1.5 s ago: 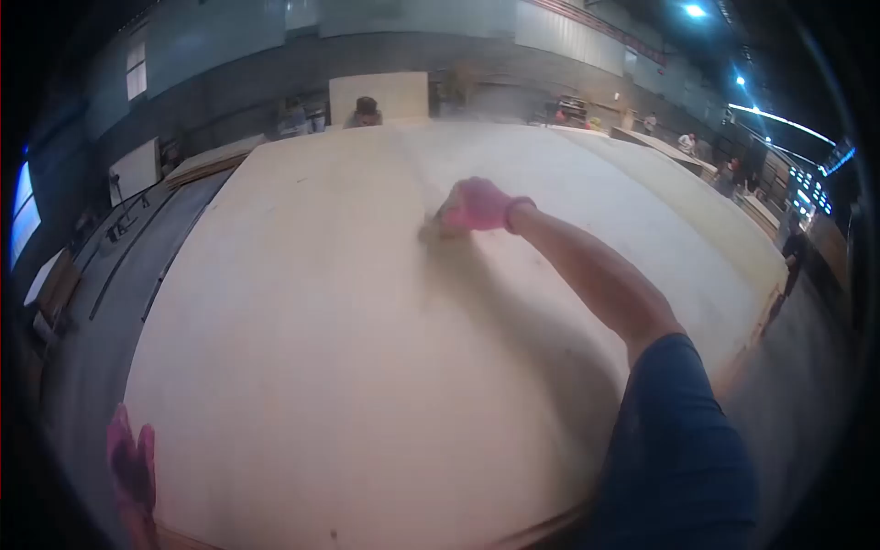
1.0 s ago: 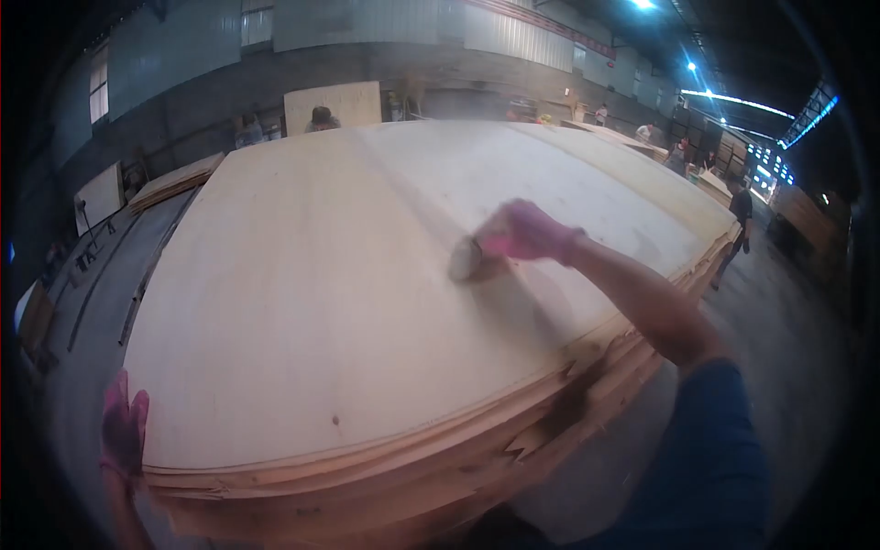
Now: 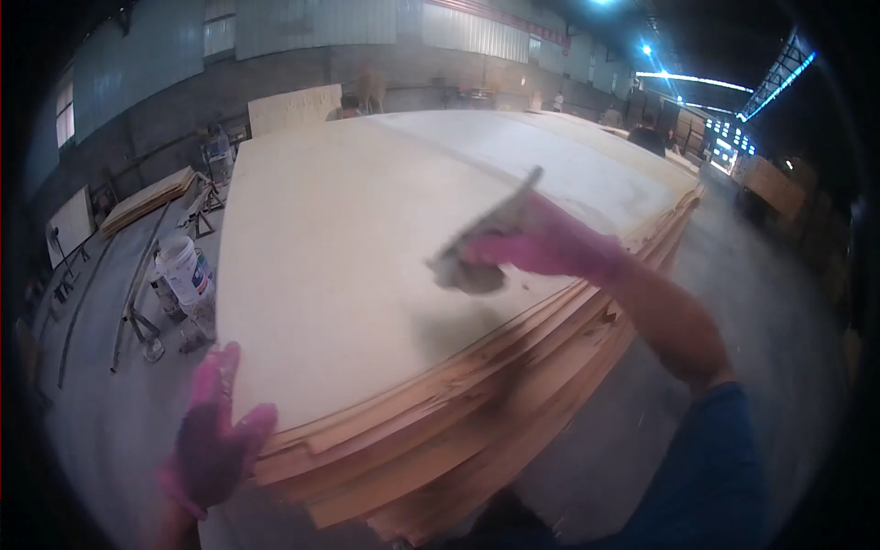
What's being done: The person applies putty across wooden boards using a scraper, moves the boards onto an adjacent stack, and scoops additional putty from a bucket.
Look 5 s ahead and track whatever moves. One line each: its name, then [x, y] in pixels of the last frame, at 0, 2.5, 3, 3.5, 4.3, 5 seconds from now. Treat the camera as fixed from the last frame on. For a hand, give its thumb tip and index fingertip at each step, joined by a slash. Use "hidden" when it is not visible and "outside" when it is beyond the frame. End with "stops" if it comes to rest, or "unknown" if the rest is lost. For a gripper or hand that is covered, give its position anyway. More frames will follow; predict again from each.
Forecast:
putty scraper: [474, 247] [262, 110] [277, 119] [292, 127] [207, 145] [162, 239]
left hand: [259, 416]/[227, 350] [237, 192]/[241, 191] unknown
right hand: [473, 253]/[458, 251] [259, 110]/[266, 110] unknown

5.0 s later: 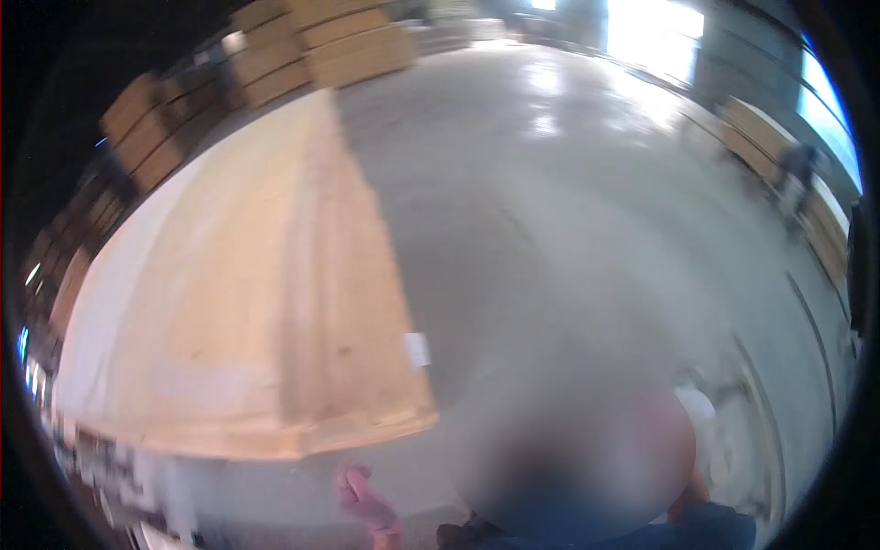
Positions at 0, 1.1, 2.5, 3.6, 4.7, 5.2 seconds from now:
putty scraper: [692, 404] hidden [251, 444] [271, 434] hidden hidden
large plywood sheet: [199, 247] [78, 377] [79, 425] [77, 416] hidden hidden
left hand: [351, 475]/[346, 460] [242, 471]/[221, 459] [211, 491]/[184, 468] [230, 497]/[184, 476] unknown
right hand: [645, 402]/[650, 401] [238, 483]/[204, 476] [237, 438]/[216, 426] [246, 423]/[212, 403] [346, 459]/[330, 447] outside

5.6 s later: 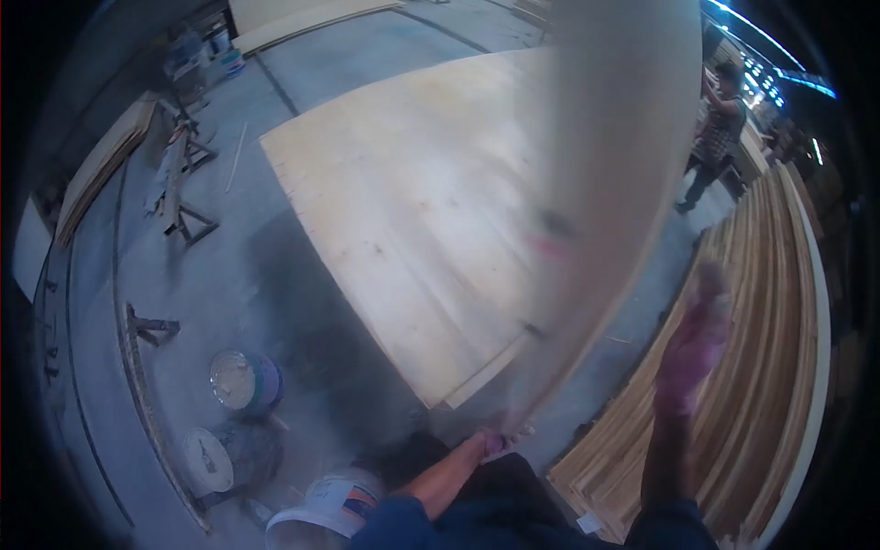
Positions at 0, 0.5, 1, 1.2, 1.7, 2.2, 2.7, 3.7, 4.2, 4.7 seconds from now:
putty scraper: hidden hidden hidden hidden outside [353, 543] [367, 529] outside outside outside
large plywood sheet: [612, 179] [484, 180] [537, 165] [557, 189] [565, 339] outside stops
left hand: [512, 412]/[524, 422] [384, 321]/[373, 325] [361, 292]/[351, 295] [353, 290]/[351, 287] [405, 337]/[427, 336] outside outside outside outside outside
right hand: [719, 302]/[719, 266] [510, 387]/[505, 394] [489, 375]/[495, 386] [479, 382]/[492, 392] outside outside [371, 530]/[364, 525] outside outside outside

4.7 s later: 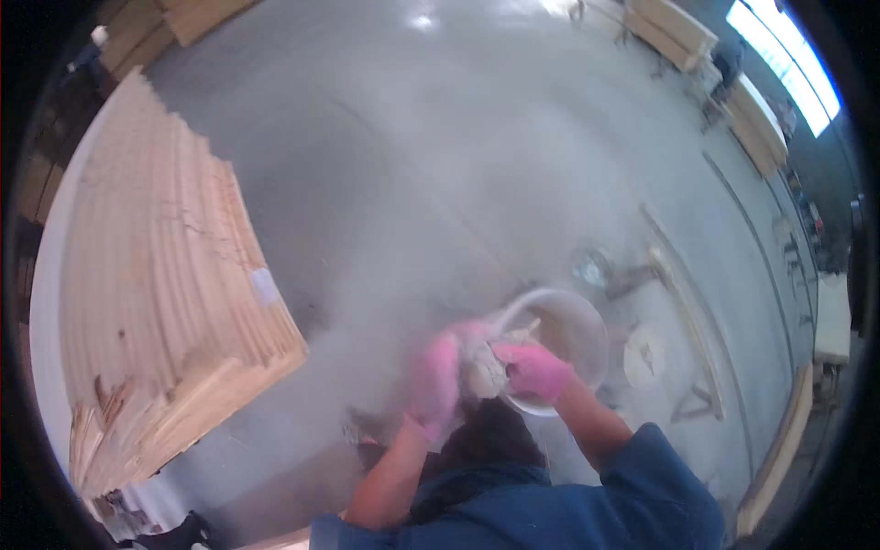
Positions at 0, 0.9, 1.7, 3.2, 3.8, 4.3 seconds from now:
putty scraper: [488, 362] hidden [33, 242] hidden [37, 287] hidden

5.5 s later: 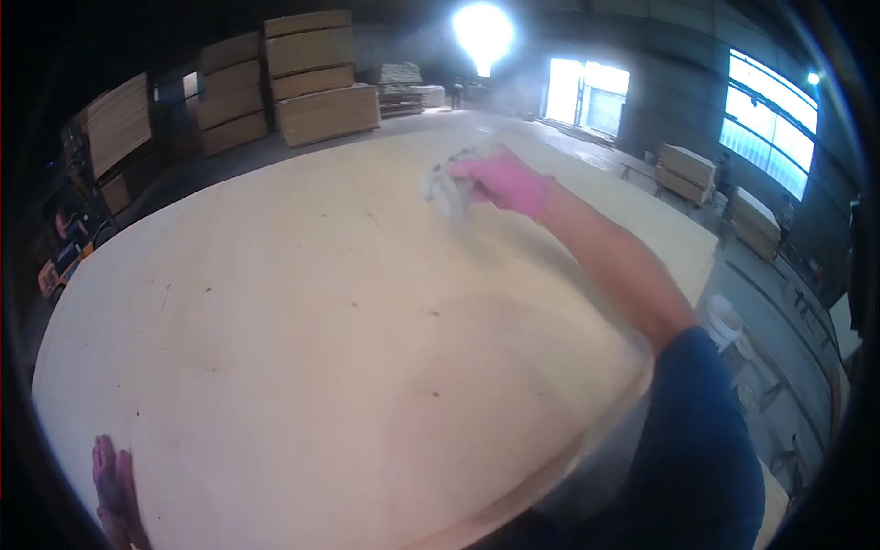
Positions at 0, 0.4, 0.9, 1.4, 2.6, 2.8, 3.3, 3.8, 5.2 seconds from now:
putty scraper: [451, 181] [373, 212] [210, 294] [146, 346] [94, 440] [102, 476] hidden hidden [55, 380]
left hand: [123, 458]/[113, 437] [119, 468]/[104, 448] [106, 483]/[87, 458] unknown
right hand: [450, 171]/[447, 170] [372, 202]/[374, 201] [202, 280]/[209, 276] [140, 352]/[151, 332] [94, 449]/[98, 433] [90, 468]/[94, 450] unknown

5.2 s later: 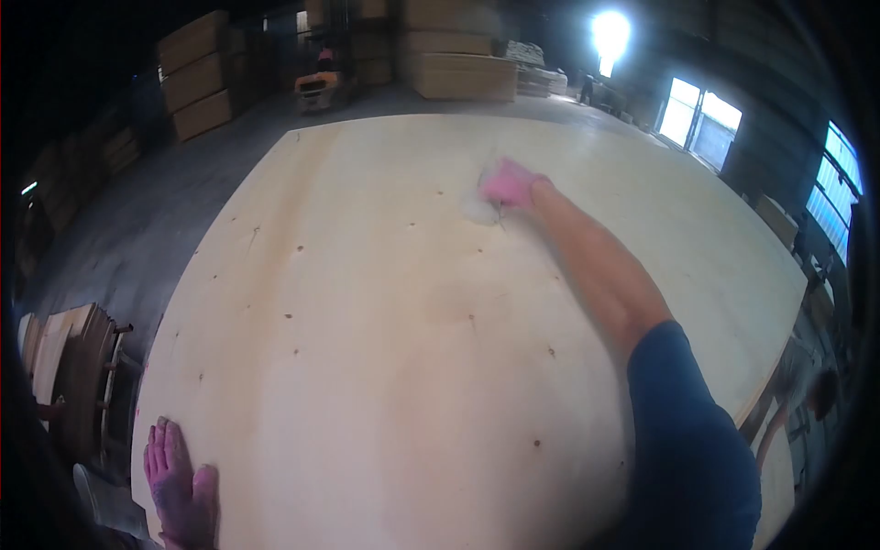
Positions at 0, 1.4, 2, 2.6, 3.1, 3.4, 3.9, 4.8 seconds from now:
putty scraper: [485, 197] [255, 326] [231, 523] [177, 362] [130, 337] [169, 207] [193, 225] [251, 264]
left hand: [204, 479]/[168, 430] [164, 470]/[142, 421] [154, 489]/[147, 459] [137, 435]/[139, 411] [171, 372]/[177, 363] [188, 298]/[198, 288] unknown
right hand: [484, 198]/[486, 198] [254, 341]/[265, 325] [233, 543]/[248, 522] [166, 346]/[181, 351] [126, 335]/[139, 332] [161, 211]/[176, 202] unknown

